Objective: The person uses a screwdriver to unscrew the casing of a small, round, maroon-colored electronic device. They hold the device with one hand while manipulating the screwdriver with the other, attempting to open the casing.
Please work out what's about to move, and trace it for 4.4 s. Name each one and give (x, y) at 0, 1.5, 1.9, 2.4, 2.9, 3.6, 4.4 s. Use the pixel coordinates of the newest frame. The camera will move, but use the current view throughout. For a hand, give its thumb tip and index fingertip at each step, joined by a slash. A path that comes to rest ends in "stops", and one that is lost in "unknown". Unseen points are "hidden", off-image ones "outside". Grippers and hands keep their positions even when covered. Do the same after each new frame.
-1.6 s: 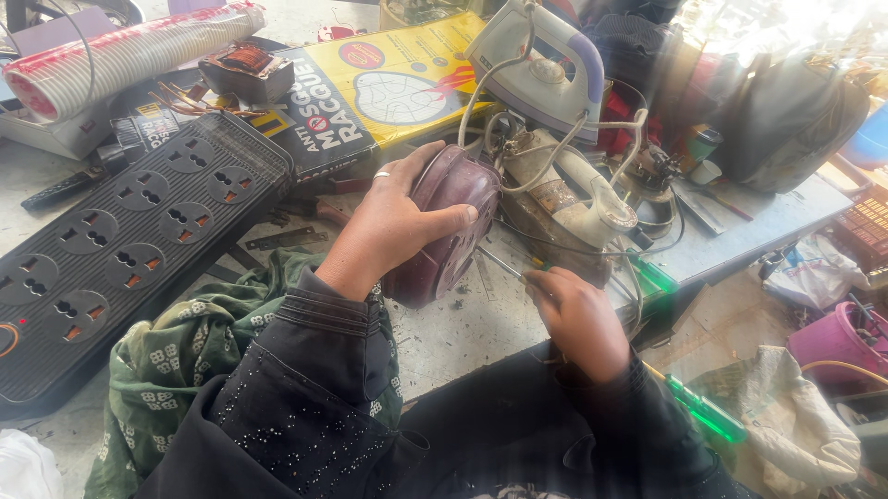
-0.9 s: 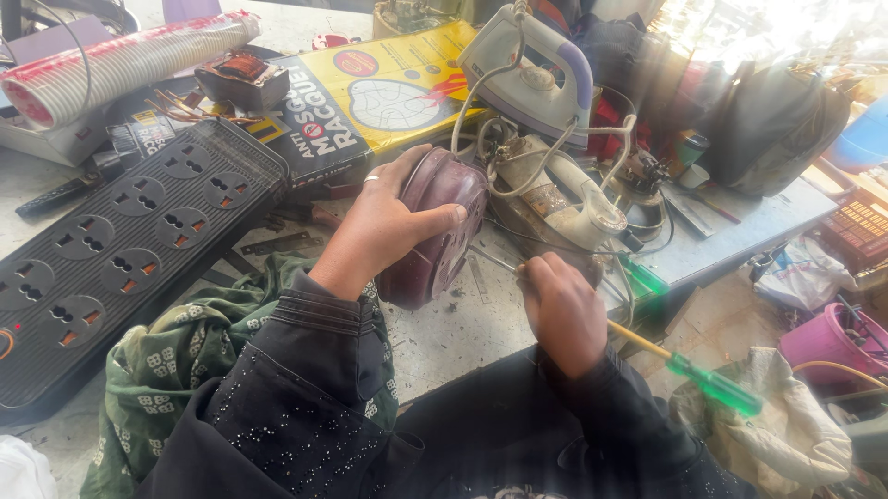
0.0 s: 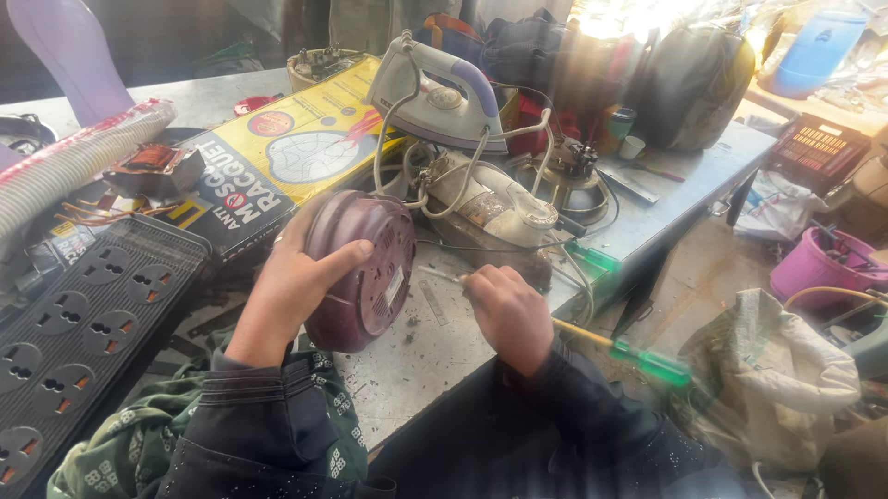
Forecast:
long green-handled screwdriver with yellow shaft: (566, 327) (525, 275) stops
left hand: (365, 250)/(332, 196) (364, 243)/(328, 200) (367, 242)/(330, 198) (360, 243)/(321, 203) stops
right hand: (472, 292)/(465, 282) (440, 279)/(429, 254) (416, 275)/(416, 266) (418, 283)/(412, 263) (411, 283)/(410, 262) stops

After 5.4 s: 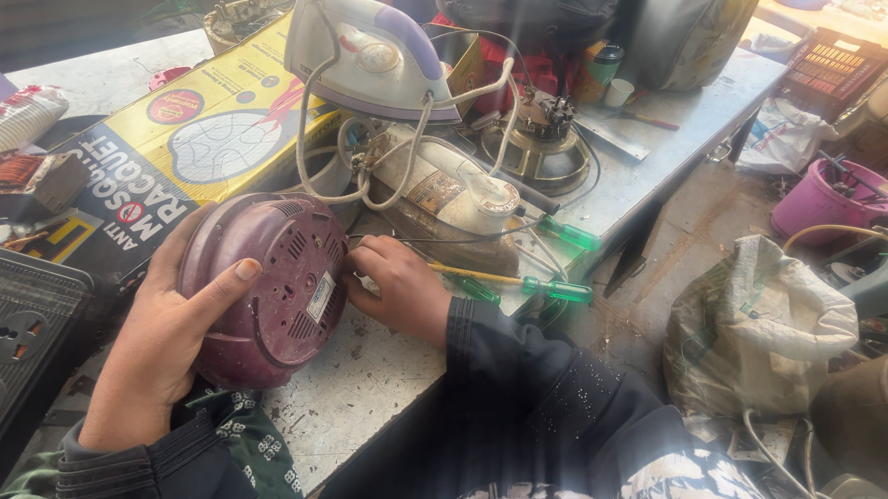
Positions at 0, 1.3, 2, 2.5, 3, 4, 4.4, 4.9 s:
left hand: (250, 264)/(216, 215) (253, 267)/(218, 211) (255, 265)/(216, 213) (252, 266)/(218, 212) (254, 267)/(216, 212) (255, 266)/(218, 204) (218, 252)/(223, 203) (260, 282)/(241, 204)
right hand: (348, 286)/(345, 269) (349, 289)/(346, 266) (349, 286)/(351, 266) (351, 284)/(355, 271) (348, 283)/(351, 267) (354, 282)/(350, 271) (358, 285)/(349, 273) (283, 389)/(306, 230)

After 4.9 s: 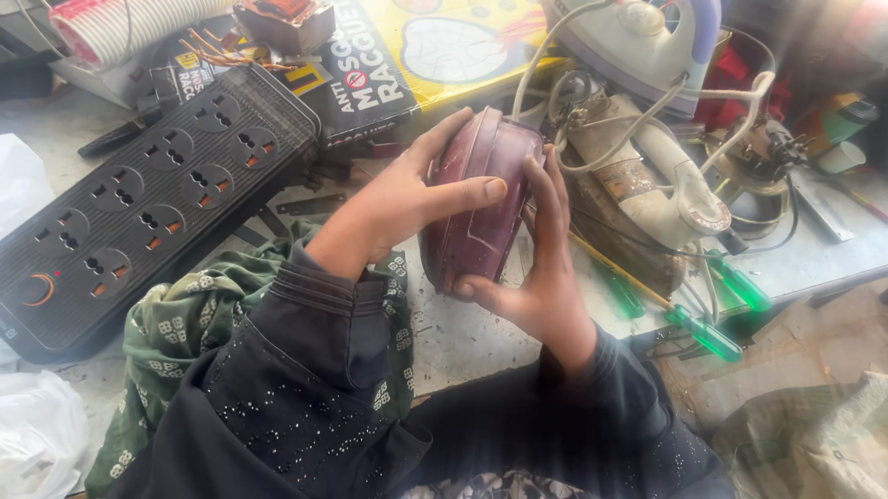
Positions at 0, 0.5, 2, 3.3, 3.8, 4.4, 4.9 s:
round maroon device: (479, 205) (481, 200) (488, 200) (478, 196) (477, 199) (516, 220) (503, 223)
short green-handled screwdriver: (619, 288) (619, 288) (594, 110) (558, 128) (561, 144) (612, 238) (598, 246)
left hand: (493, 190)/(467, 116) (462, 167)/(480, 112) (483, 203)/(465, 115) (474, 186)/(444, 111) (481, 194)/(448, 110) (527, 259)/(530, 133) (515, 258)/(521, 134)
right hand: (458, 291)/(539, 160) (629, 289)/(636, 268) (624, 103)/(652, 84) (572, 136)/(604, 88) (571, 158)/(614, 146) (628, 267)/(606, 212) (602, 275)/(591, 218)

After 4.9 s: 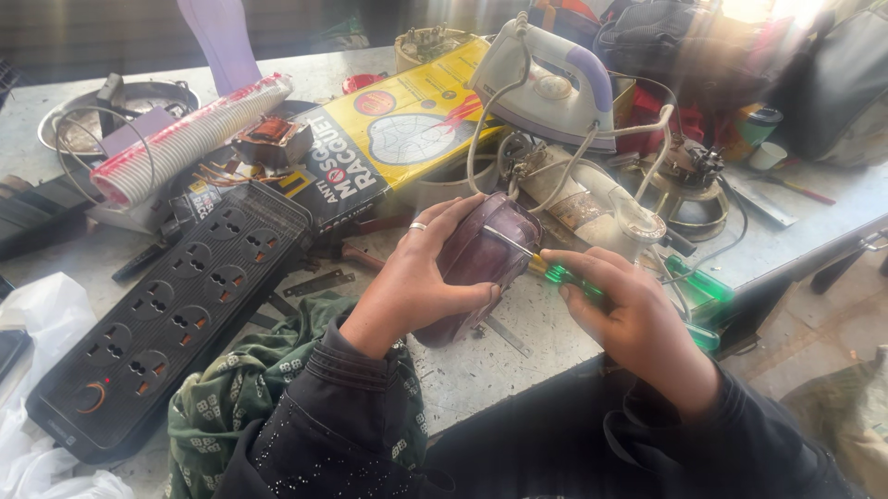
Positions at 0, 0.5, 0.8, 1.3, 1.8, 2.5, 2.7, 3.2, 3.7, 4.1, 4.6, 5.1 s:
short green-handled screwdriver: (558, 272) (554, 269) (552, 264) (554, 257) (542, 254) (549, 261) (556, 257) (548, 269) (552, 269) (553, 263) (551, 257) (548, 258)
right hand: (566, 294)/(546, 250) (565, 292)/(541, 250) (563, 288)/(532, 241) (559, 279)/(519, 235) (554, 269)/(532, 230) (559, 280)/(548, 245) (560, 278)/(552, 244) (564, 271)/(542, 275) (569, 275)/(546, 276) (559, 281)/(545, 248) (563, 270)/(550, 249) (563, 283)/(542, 240)

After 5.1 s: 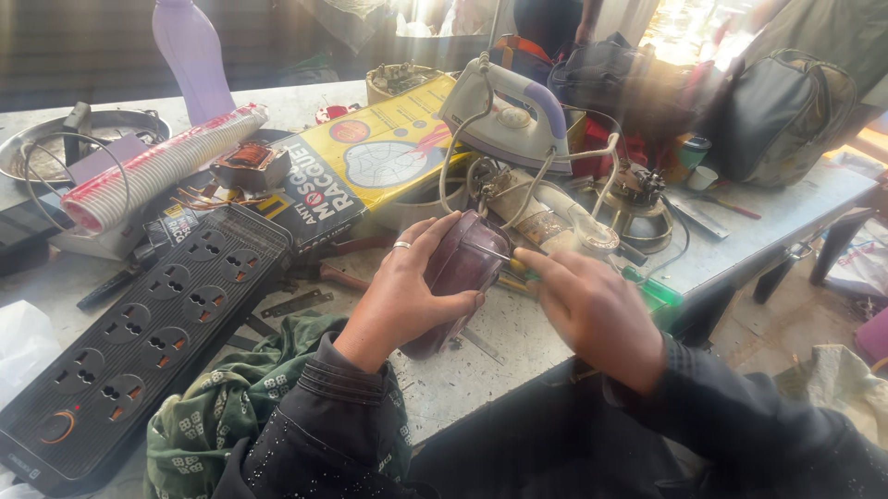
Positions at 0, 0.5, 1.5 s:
short green-handled screwdriver: (524, 268) (538, 281) (537, 286)
right hand: (539, 290)/(519, 251) (540, 297)/(527, 263) (547, 298)/(534, 277)

